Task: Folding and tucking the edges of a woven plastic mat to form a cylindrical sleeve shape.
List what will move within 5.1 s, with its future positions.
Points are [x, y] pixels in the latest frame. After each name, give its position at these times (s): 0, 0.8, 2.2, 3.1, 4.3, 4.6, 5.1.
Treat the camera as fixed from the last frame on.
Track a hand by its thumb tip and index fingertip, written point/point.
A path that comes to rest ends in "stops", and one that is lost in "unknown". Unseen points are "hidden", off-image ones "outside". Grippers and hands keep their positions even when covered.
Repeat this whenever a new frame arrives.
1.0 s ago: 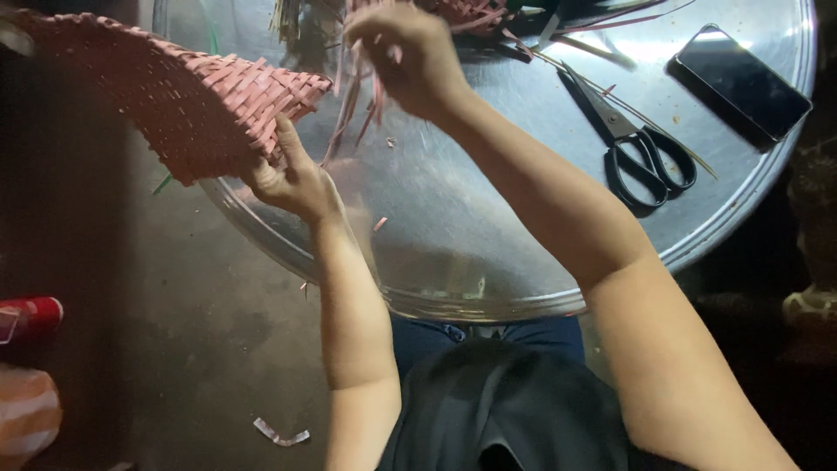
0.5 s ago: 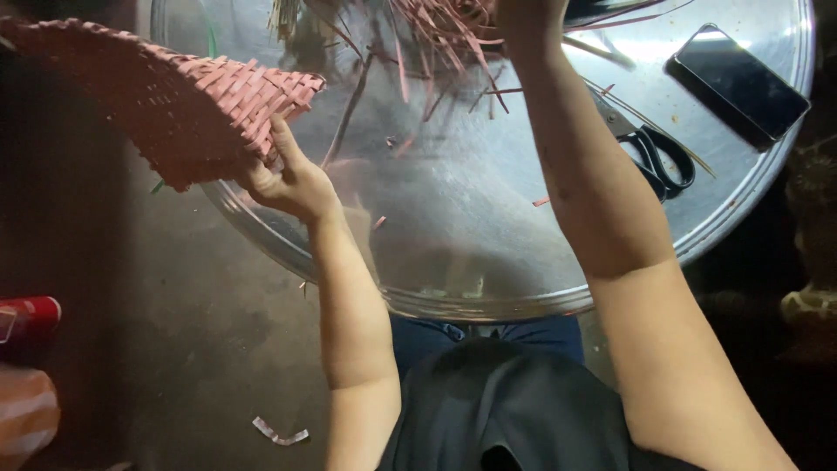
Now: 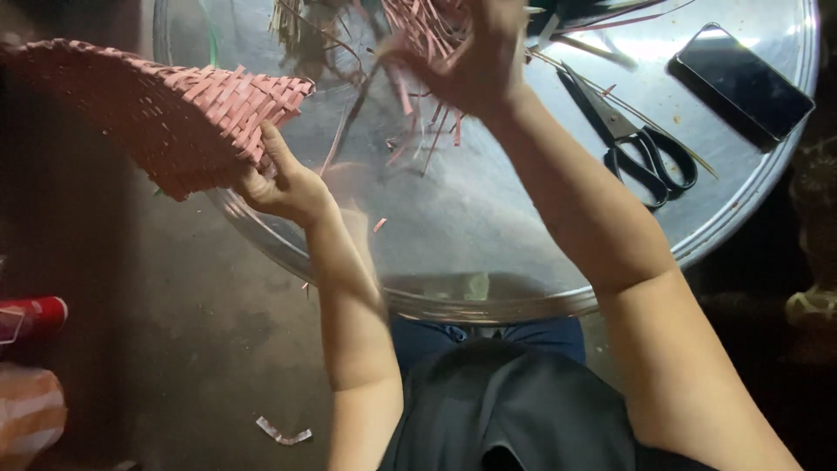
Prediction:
pink woven plastic sleeve: [183, 118] [165, 127] [290, 69] [394, 54] [378, 65] [368, 68] [307, 48]
single pink plastic strip: hidden hidden [424, 134] [712, 62] [578, 104] [591, 133] [618, 140]
left hand: [263, 129]/[245, 126] [253, 131]/[237, 130] [386, 112]/[365, 99] [435, 137]/[429, 139] [404, 114]/[395, 113] [381, 115]/[372, 106] [320, 88]/[300, 73]

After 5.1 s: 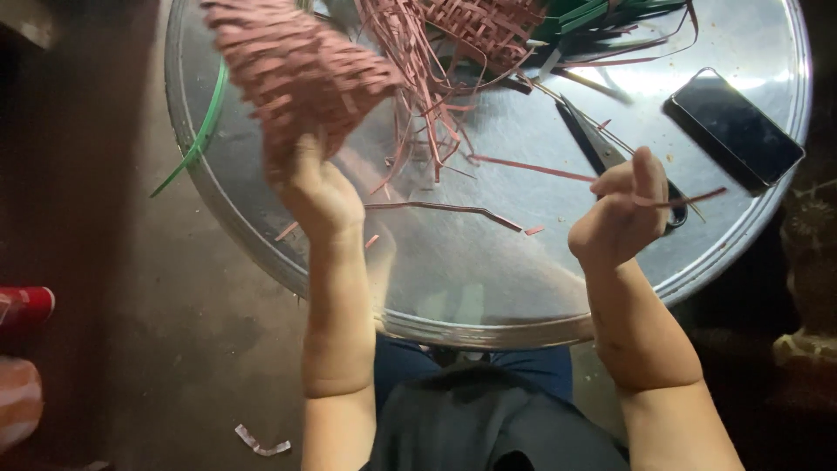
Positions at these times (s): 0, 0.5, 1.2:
pink woven plastic sleeve: [303, 76] [448, 116] [478, 123]
single pink plastic strip: [602, 182] [528, 170] [503, 203]
left hand: [314, 114]/[295, 98] [440, 141]/[434, 125] [469, 152]/[475, 135]
right hand: [623, 210]/[635, 145] [523, 187]/[518, 180] [502, 211]/[502, 220]

